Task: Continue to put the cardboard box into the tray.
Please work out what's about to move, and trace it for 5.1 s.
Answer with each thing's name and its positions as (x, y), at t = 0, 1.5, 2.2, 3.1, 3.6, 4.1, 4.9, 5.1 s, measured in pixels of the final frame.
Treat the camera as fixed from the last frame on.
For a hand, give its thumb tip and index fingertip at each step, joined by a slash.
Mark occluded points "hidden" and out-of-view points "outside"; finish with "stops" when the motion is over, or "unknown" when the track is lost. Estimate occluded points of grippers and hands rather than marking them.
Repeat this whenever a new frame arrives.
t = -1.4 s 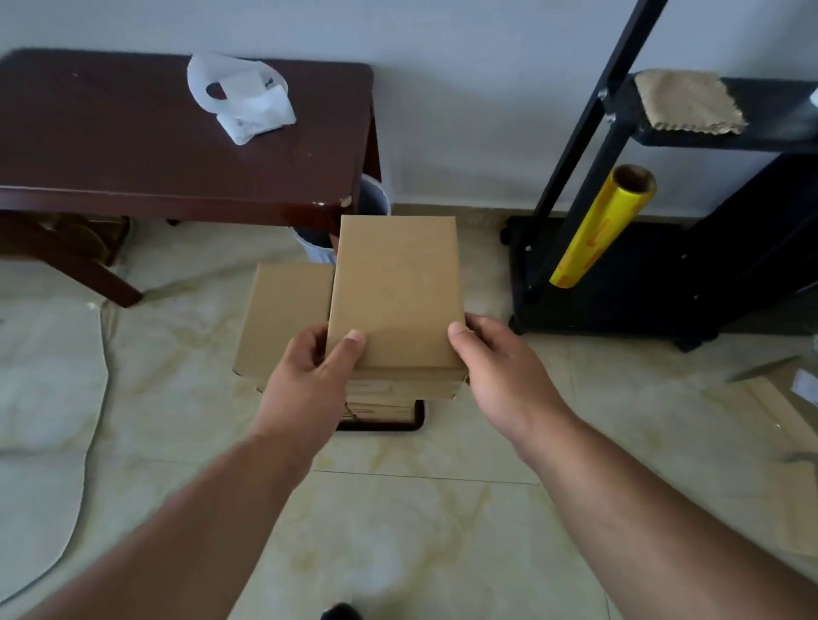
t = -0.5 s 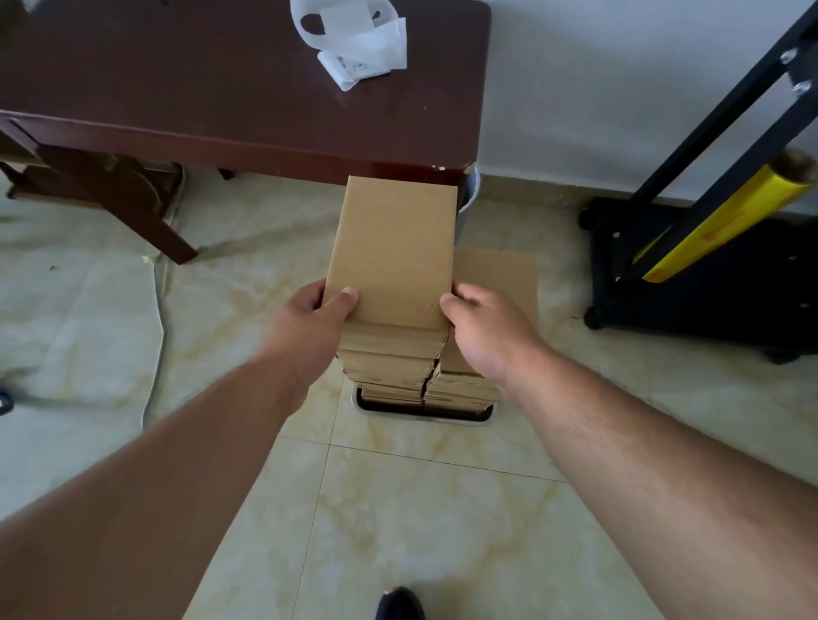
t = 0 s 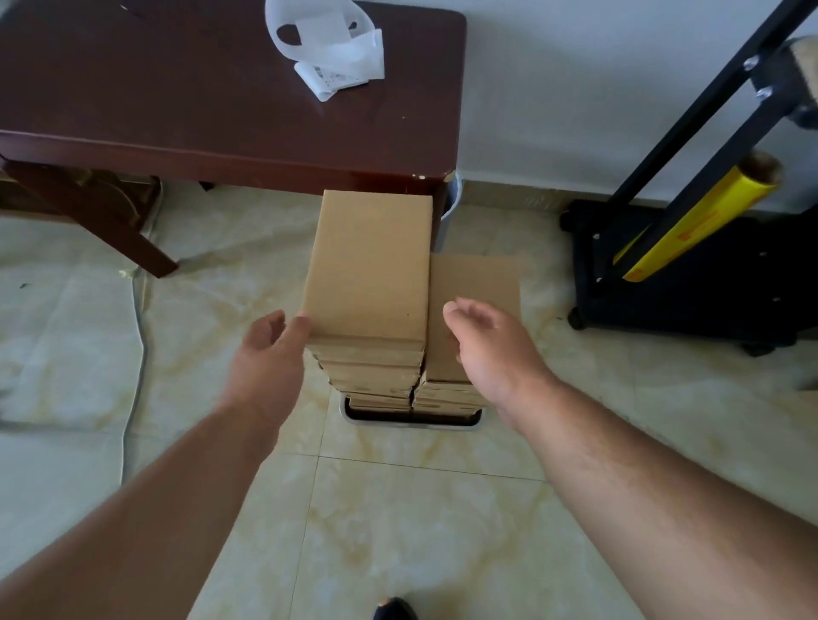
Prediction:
left hand: (304, 308)/(286, 306) outside outside outside outside outside outside outside
right hand: (450, 300)/(453, 292) outside outside outside outside outside outside outside

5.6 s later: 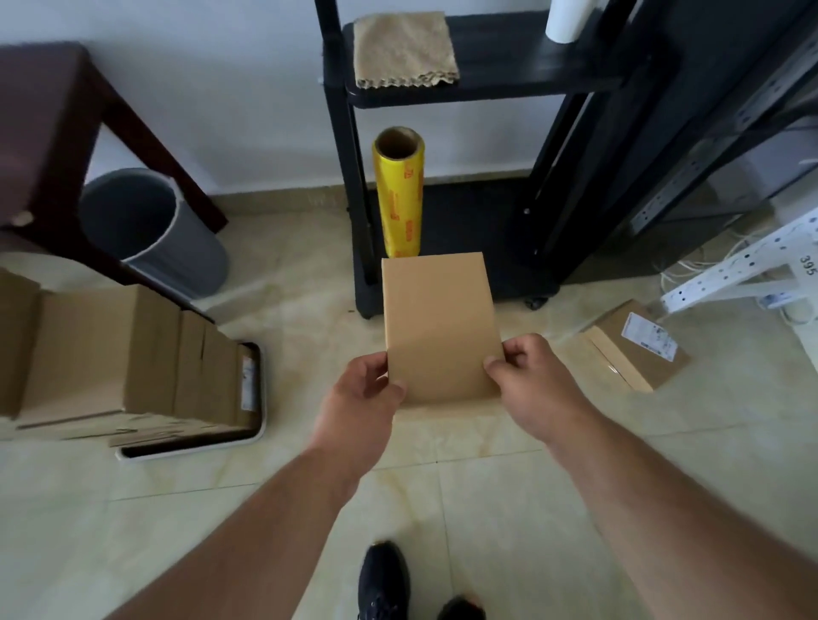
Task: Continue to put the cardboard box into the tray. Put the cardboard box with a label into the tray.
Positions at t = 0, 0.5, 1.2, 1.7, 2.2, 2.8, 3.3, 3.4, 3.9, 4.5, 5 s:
brown cardboard box with side label: (441, 332) (349, 334) (123, 332) (94, 330) (84, 328) (70, 329) (67, 322) (66, 321) (68, 323) (55, 323) (55, 323)
left hand: (399, 384)/(399, 358) (290, 402)/(290, 369) (8, 419)/outside outside outside/(19, 423) outside/(8, 416) outside/(4, 413) outside/(8, 413) outside/(20, 442) (125, 450)/(144, 448) (364, 440)/(345, 423)
right hand: (489, 351)/(497, 347) (396, 355)/(403, 349) (129, 366)/(150, 332) (81, 364)/(108, 332) (52, 371)/(76, 341) (23, 378)/(55, 347) (27, 380)/(35, 361) (30, 377)/(38, 358) (34, 373)/(76, 348) (201, 432)/(240, 408) (436, 434)/(451, 421)

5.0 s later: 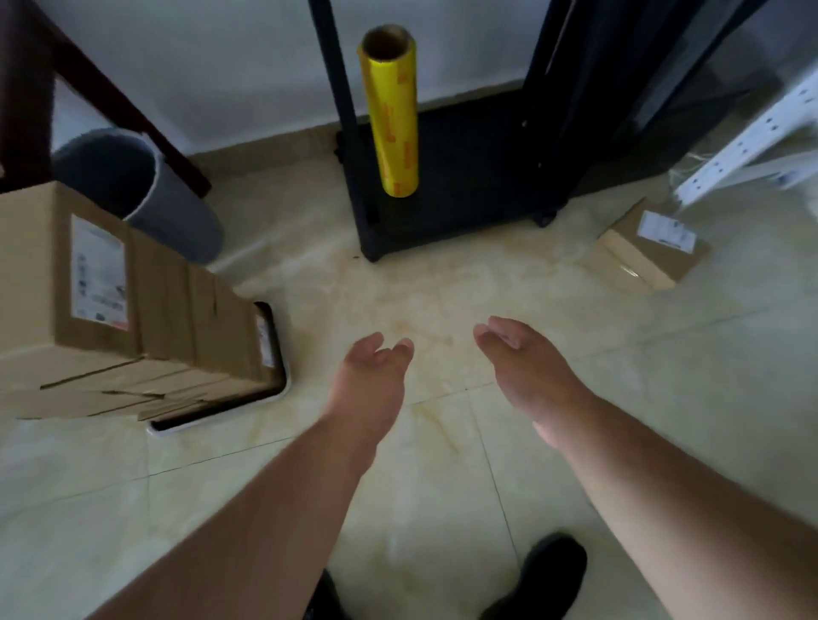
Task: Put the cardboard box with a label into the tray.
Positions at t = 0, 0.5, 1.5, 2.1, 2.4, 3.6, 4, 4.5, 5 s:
cardboard box with white shipping label on top: (653, 245) (653, 245) (653, 245) (653, 245) (647, 251) (583, 221) (550, 227) (570, 169) (395, 234)
left hand: (408, 336)/(381, 331) (636, 308)/(582, 298) (636, 200)/(598, 204) (635, 219)/(607, 219) (637, 224)/(610, 219) (576, 199)/(530, 198) (543, 219)/(496, 208) (617, 184)/(511, 137) (391, 294)/(285, 250)
right hand: (481, 321)/(491, 315) (759, 302)/(744, 301) (712, 231)/(707, 245) (684, 253)/(685, 266) (679, 260)/(682, 276) (667, 159)/(664, 160) (637, 151)/(641, 152) (679, 14)/outside (465, 167)/(476, 166)

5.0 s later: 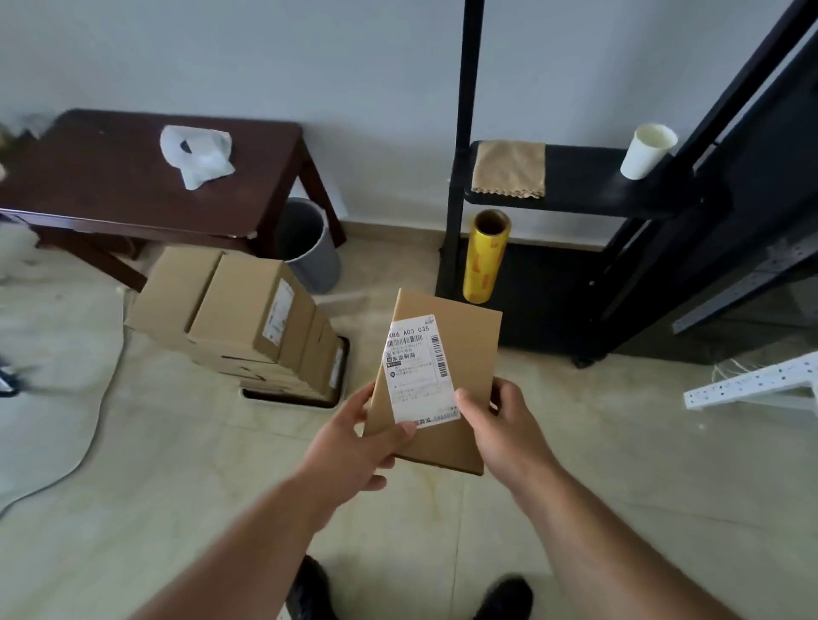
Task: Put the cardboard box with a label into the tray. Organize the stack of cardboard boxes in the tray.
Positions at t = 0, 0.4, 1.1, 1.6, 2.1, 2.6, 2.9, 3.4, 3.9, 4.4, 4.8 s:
cardboard box with white shipping label on top: (435, 380) (299, 355) (212, 309) (203, 273) (217, 257) (228, 274) (230, 276) (232, 271) (232, 271) (232, 271) hidden
left hand: (414, 423)/(385, 380) (240, 401)/(232, 368) (111, 344)/(113, 335) (103, 284)/(119, 284) (117, 268)/(135, 275) (126, 280)/(144, 283) (101, 280)/(117, 281) (94, 354)/(97, 342) (157, 388)/(149, 369) (228, 406)/(218, 387) (247, 404)/(235, 384)
right hand: (461, 385)/(475, 375) (288, 370)/(309, 359) (177, 320)/(204, 311) (176, 274)/(182, 272) (175, 265)/(185, 265) (181, 277)/(190, 282) (186, 272)/(212, 282) (220, 364)/(241, 364) (244, 395)/(278, 386) (279, 412)/(310, 402) (296, 410)/(328, 397)

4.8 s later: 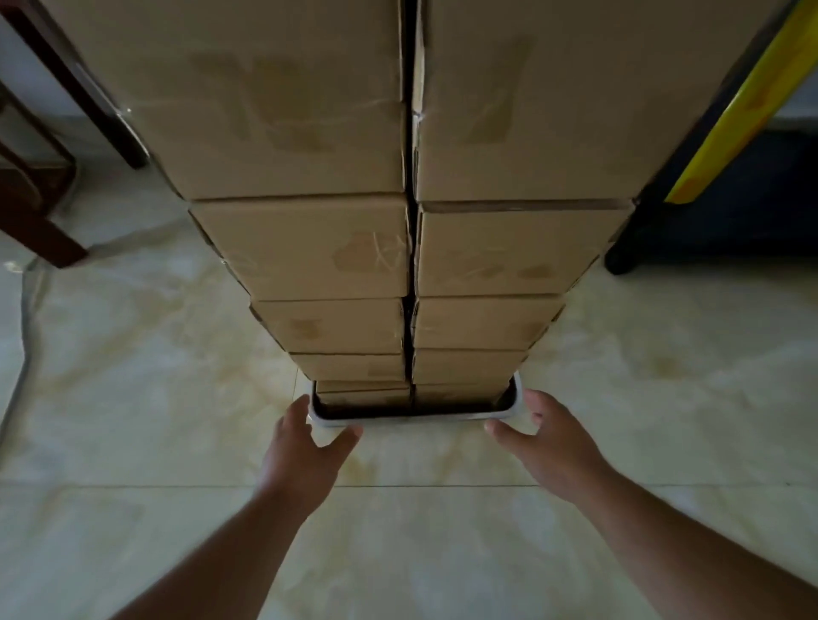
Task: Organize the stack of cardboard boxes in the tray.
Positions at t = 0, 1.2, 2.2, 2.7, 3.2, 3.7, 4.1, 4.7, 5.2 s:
left hand: (360, 425)/(308, 391) (349, 427)/(329, 405) (335, 416)/(303, 380) (337, 404)/(304, 370) (338, 392)/(307, 359) (338, 384)/(307, 352) (344, 379)/(311, 348) (347, 361)/(330, 340) (334, 360)/(308, 319)
right hand: (487, 418)/(522, 384) (481, 416)/(504, 388) (486, 409)/(506, 384) (485, 395)/(504, 371) (484, 385)/(501, 361) (483, 377)/(501, 350) (479, 380)/(502, 350) (475, 368)/(487, 339) (494, 352)/(498, 319)

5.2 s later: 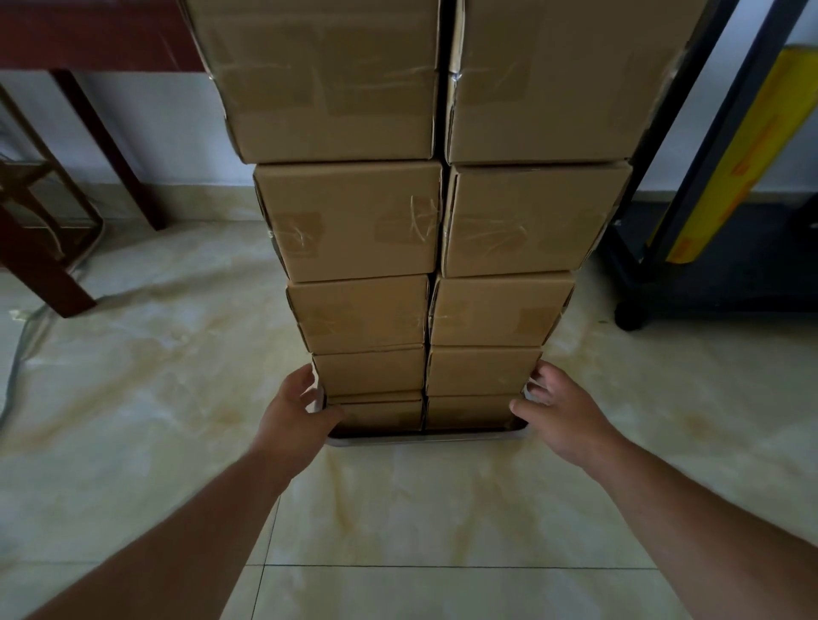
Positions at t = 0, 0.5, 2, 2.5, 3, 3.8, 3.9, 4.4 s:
left hand: (340, 406)/(315, 363) (346, 399)/(330, 358) (352, 297)/(320, 251) (360, 290)/(327, 249) (310, 162)/(269, 90) (318, 113)/(283, 42) outside outside
right hand: (513, 400)/(515, 363) (504, 402)/(504, 368) (533, 286)/(545, 251) (519, 280)/(538, 251) (577, 168)/(601, 98) (613, 97)/(619, 49) (668, 35)/(669, 0) outside

